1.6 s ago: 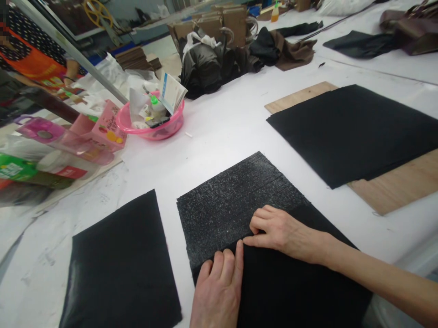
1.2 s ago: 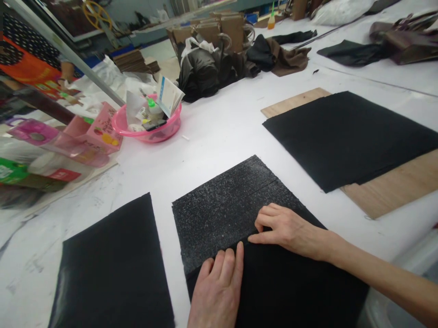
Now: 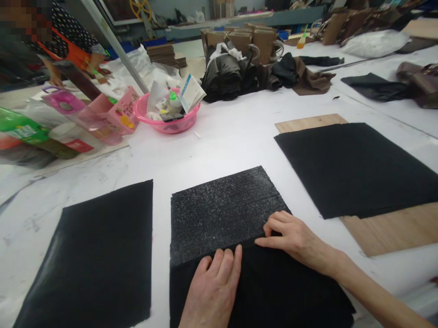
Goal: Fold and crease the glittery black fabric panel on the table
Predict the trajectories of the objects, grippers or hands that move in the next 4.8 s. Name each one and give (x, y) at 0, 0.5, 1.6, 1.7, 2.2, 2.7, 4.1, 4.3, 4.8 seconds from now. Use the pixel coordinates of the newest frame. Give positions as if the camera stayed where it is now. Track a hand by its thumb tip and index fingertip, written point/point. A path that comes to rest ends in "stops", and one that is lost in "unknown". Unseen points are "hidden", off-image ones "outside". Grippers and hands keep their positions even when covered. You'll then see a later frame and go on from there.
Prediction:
glittery black fabric panel: (245, 255) (248, 254) (247, 245) (248, 245) (244, 244) (242, 243) (248, 233) stops
left hand: (227, 271)/(240, 248) (235, 267)/(245, 246) (248, 262)/(258, 241) (251, 260)/(260, 240) (261, 258)/(269, 238) (259, 257)/(270, 236) (272, 246)/(283, 228) (275, 246)/(285, 229) (281, 246)/(289, 227)
right hand: (268, 239)/(256, 244) (267, 241)/(256, 243) (280, 236)/(267, 236) (279, 235)/(267, 236) (288, 228)/(279, 231) (290, 227)/(282, 231) (298, 225)/(290, 227) (300, 224)/(292, 227) (305, 224)/(296, 225)

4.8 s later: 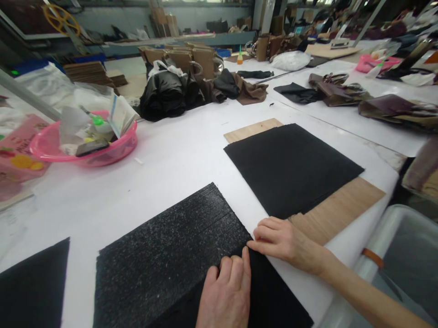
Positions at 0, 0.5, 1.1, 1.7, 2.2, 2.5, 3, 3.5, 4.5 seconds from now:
glittery black fabric panel: (198, 278) (199, 280) (199, 282) (199, 285) (198, 287) (198, 286) (198, 283) stops
left hand: (242, 276)/(246, 250) (245, 275)/(247, 249) (249, 278)/(251, 255) (247, 281)/(250, 257) (243, 281)/(249, 260) (237, 281)/(242, 260) (232, 279)/(242, 255) (236, 277)/(244, 252) (242, 275)/(245, 250)

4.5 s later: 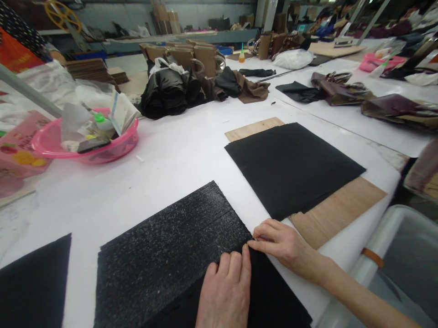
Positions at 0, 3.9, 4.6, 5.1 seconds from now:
glittery black fabric panel: (197, 276) (199, 285) (199, 290) (195, 314)
right hand: (258, 244)/(249, 245) (254, 263)/(247, 245) (253, 268)/(256, 257) (252, 289)/(253, 281)

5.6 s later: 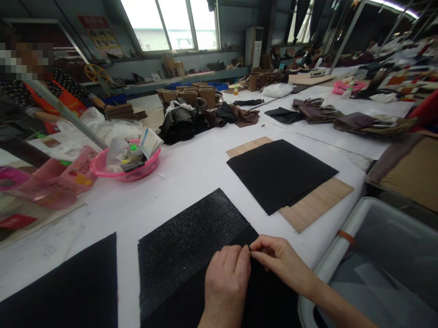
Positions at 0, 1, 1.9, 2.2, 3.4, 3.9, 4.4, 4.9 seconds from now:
glittery black fabric panel: (216, 264) (213, 260) (214, 256) (214, 256) (215, 256) (216, 277) (217, 275) (210, 281)
left hand: (246, 256)/(249, 252) (238, 255)/(246, 247) (238, 256)/(246, 235) (240, 254)/(247, 234) (241, 250)/(249, 230) (255, 265)/(249, 238) (196, 308)/(200, 278) outside
right hand: (249, 253)/(249, 256) (256, 237)/(257, 242) (254, 230)/(253, 236) (256, 232)/(251, 233) (259, 230)/(252, 231) (264, 238)/(254, 232) (265, 240)/(251, 235) (250, 241)/(244, 237)

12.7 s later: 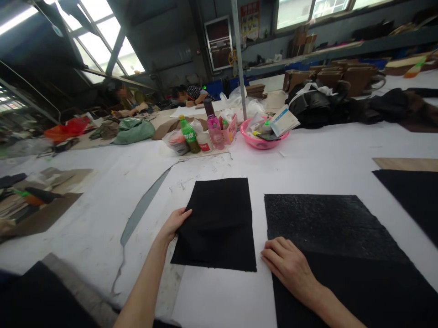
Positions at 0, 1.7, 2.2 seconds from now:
plain black fabric panel: (218, 223) (216, 213) (216, 225)
left hand: (194, 209)/(196, 213) (187, 216)/(184, 220) (188, 216)/(185, 219)

